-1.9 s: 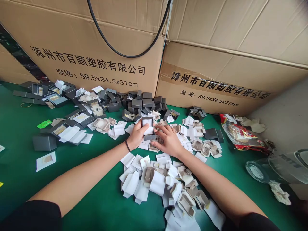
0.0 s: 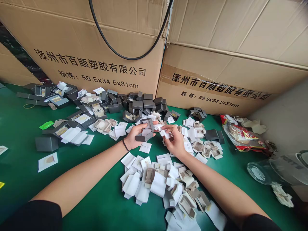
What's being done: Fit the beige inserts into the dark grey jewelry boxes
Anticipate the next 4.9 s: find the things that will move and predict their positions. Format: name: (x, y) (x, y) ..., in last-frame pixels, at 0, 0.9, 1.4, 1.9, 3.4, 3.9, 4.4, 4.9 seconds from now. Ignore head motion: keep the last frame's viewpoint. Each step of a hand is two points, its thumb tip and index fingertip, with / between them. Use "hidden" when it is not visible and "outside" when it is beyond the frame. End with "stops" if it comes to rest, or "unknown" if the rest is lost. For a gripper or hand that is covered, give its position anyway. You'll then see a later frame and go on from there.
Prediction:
dark grey jewelry box: (146, 130) (146, 133) (147, 134) (145, 132) (146, 135) (146, 134) (146, 132) (156, 154)
heap of white and beige inserts: (164, 187) (164, 187) (164, 187) (164, 187) (164, 187) (164, 187) (164, 187) (180, 167)
left hand: (148, 124)/(156, 123) (149, 126)/(156, 126) (150, 127)/(155, 126) (146, 125)/(151, 122) (147, 128)/(152, 124) (146, 128)/(152, 124) (145, 126)/(150, 124) (157, 146)/(161, 143)
right hand: (165, 136)/(167, 135) (158, 136)/(162, 126) (157, 138)/(158, 127) (294, 79)/(251, 88) unknown

